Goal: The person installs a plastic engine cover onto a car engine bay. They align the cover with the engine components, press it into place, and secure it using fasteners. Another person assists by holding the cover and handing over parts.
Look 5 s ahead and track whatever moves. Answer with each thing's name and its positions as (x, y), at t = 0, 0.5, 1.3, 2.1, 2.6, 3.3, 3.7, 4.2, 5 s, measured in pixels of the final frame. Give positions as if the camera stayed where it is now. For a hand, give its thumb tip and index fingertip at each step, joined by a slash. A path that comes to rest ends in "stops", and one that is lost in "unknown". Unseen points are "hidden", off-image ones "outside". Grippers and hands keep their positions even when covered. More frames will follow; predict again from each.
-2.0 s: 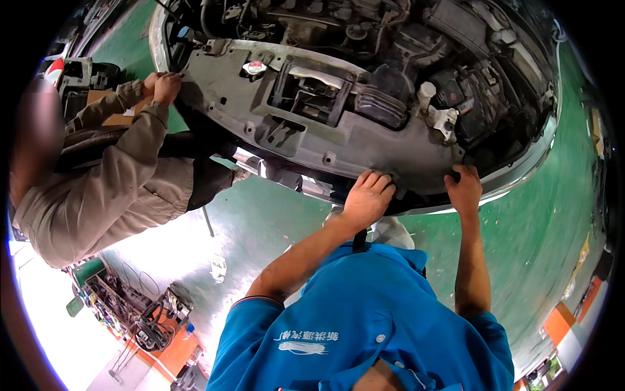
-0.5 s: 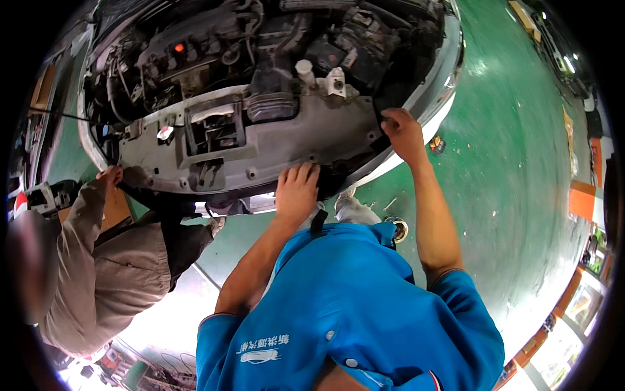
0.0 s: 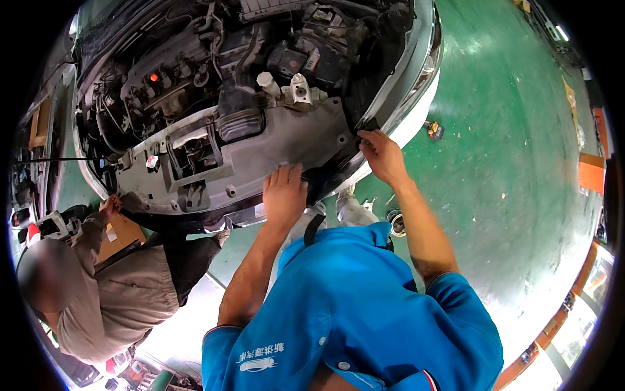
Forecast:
gray plastic engine cover: (230, 166) (231, 164) (238, 159) (267, 155) (247, 151) (233, 162) stops
left hand: (304, 187)/(301, 166) (327, 179)/(324, 155) (335, 138)/(329, 121) (320, 105)/(323, 101) (320, 137)/(321, 123) (330, 160)/(320, 144) (335, 242)/(332, 238) (338, 241)/(335, 242) (402, 225)/(406, 229)
right hand: (363, 146)/(360, 134) (351, 150)/(351, 135) (348, 161)/(350, 136) (350, 163)/(350, 138) (342, 166)/(343, 142) (384, 247)/(383, 247) (389, 231)/(389, 230) (387, 221)/(388, 221) (402, 240)/(403, 234)

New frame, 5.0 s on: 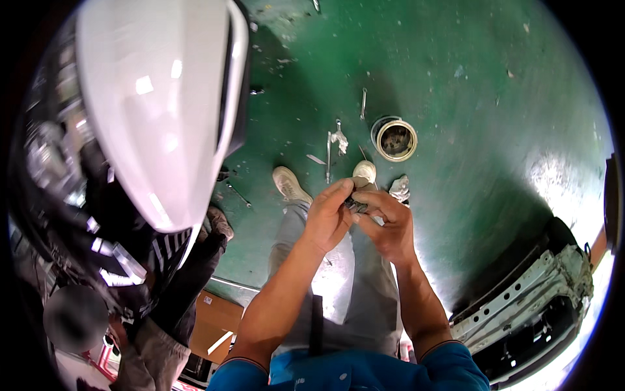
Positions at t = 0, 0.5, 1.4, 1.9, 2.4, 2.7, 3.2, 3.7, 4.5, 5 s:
handful of black plastic clips: (355, 205) (237, 350) (118, 333) (77, 273) hidden hidden hidden hidden (86, 268) (90, 260)
black plastic push clip: hidden hidden hidden (65, 255) (57, 166) (58, 164) (62, 158) (63, 152) (55, 179) (55, 179)
left hand: (345, 183)/(364, 180) (243, 360)/(241, 346) (119, 335)/(117, 325) (69, 267)/(71, 257) (62, 203)/(63, 198) (62, 200)/(62, 196) (62, 195)/(64, 191) (62, 197)/(61, 190) (88, 276)/(86, 251) (83, 259)/(86, 240)
right hand: (357, 217)/(355, 201) (269, 366)/(248, 336) (119, 352)/(106, 335) (57, 270)/(53, 253) (52, 172)/(47, 175) (53, 170)/(50, 173) (57, 166)/(54, 166) (56, 160)/(53, 153) (87, 273)/(79, 261) (69, 245)/(64, 239)

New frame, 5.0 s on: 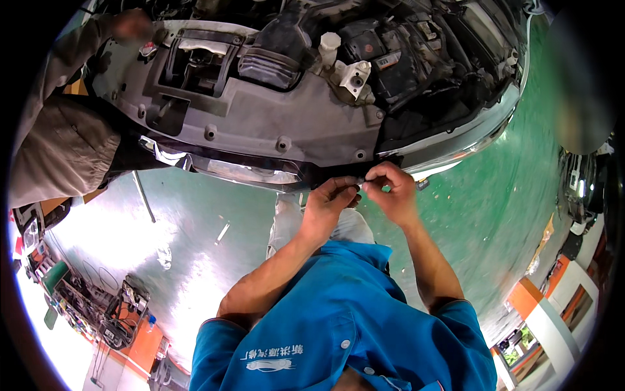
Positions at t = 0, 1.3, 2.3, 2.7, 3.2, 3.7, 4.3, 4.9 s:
handful of black plastic clips: (350, 196) (335, 204) hidden hidden hidden hidden hidden hidden
black plastic push clip: (361, 183) (364, 156) (369, 156) (369, 155) (369, 154) (370, 152) hidden hidden
left hand: (351, 190)/(355, 184) (335, 195)/(341, 192) (338, 196)/(345, 196) (338, 194)/(344, 194) (340, 194)/(348, 191) (301, 198)/(308, 193) (278, 181)/(286, 158) (279, 240)/(283, 233)
right hand: (366, 186)/(369, 177) (372, 160)/(372, 150) (372, 160)/(382, 152) (374, 158)/(387, 146) (372, 160)/(386, 146) (385, 135)/(389, 127) (329, 277)/(331, 280) (309, 253)/(308, 253)

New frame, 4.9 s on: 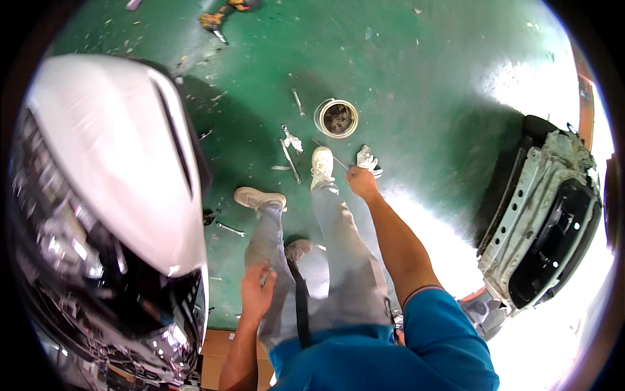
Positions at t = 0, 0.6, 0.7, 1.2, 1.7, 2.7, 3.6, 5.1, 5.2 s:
left hand: (273, 275)/(267, 262) (296, 219)/(294, 217) (297, 217)/(296, 216) (297, 212)/(297, 211) (298, 208)/(298, 208) (301, 207)/(303, 206) (267, 267)/(283, 254) (167, 329)/(147, 324) (169, 330)/(148, 325)
right hand: (347, 175)/(350, 175) (326, 122)/(331, 117) (325, 121)/(331, 119) (331, 121)/(332, 122) (320, 115)/(320, 113) (331, 120)/(333, 118) (293, 289)/(281, 277) (129, 323)/(122, 325) (129, 322)/(123, 325)

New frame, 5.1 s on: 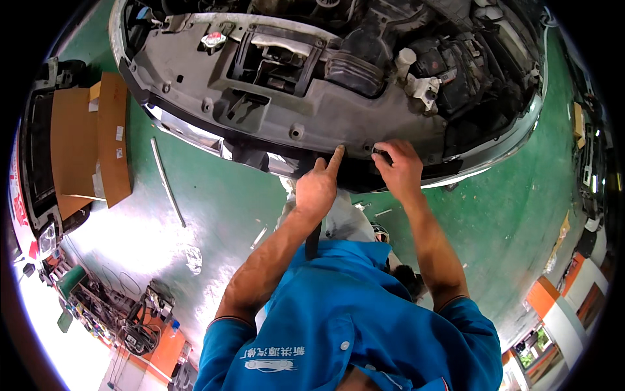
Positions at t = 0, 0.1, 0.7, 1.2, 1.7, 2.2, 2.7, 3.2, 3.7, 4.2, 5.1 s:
black plastic push clip: hidden hidden hidden hidden hidden hidden hidden hidden hidden (321, 187) (307, 136)
right hand: (377, 154)/(381, 147) (376, 154)/(379, 147) (374, 152)/(374, 146) (374, 153)/(376, 146) (380, 154)/(382, 150) (379, 154)/(380, 148) (385, 153)/(390, 146) (385, 149)/(395, 143) (348, 184)/(347, 168) (328, 192)/(323, 183) (312, 139)/(312, 132)

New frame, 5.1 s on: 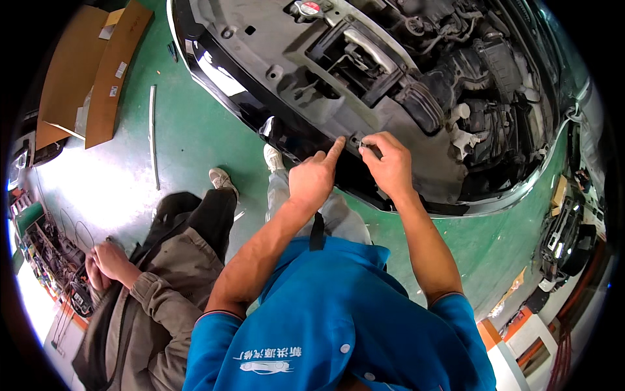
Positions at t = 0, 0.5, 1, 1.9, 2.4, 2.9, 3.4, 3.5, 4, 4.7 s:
handful of black plastic clips: hidden hidden hidden (299, 164) (304, 161) (311, 164) (327, 169) (328, 174) (333, 208) (314, 210)
left hand: (333, 163)/(341, 140) (332, 166)/(346, 141) (333, 172)/(346, 142) (295, 163)/(311, 151) (298, 161)/(309, 159) (306, 162)/(311, 161) (323, 169)/(327, 165) (322, 174)/(327, 171) (328, 209)/(332, 203) (314, 219)/(319, 204)
right hand: (364, 149)/(367, 143) (359, 145)/(360, 140) (364, 146)/(367, 135) (300, 169)/(296, 149) (309, 169)/(312, 156) (316, 173)/(321, 161) (332, 179)/(337, 171) (331, 184)/(335, 174) (337, 218)/(338, 205) (320, 221)/(323, 211)

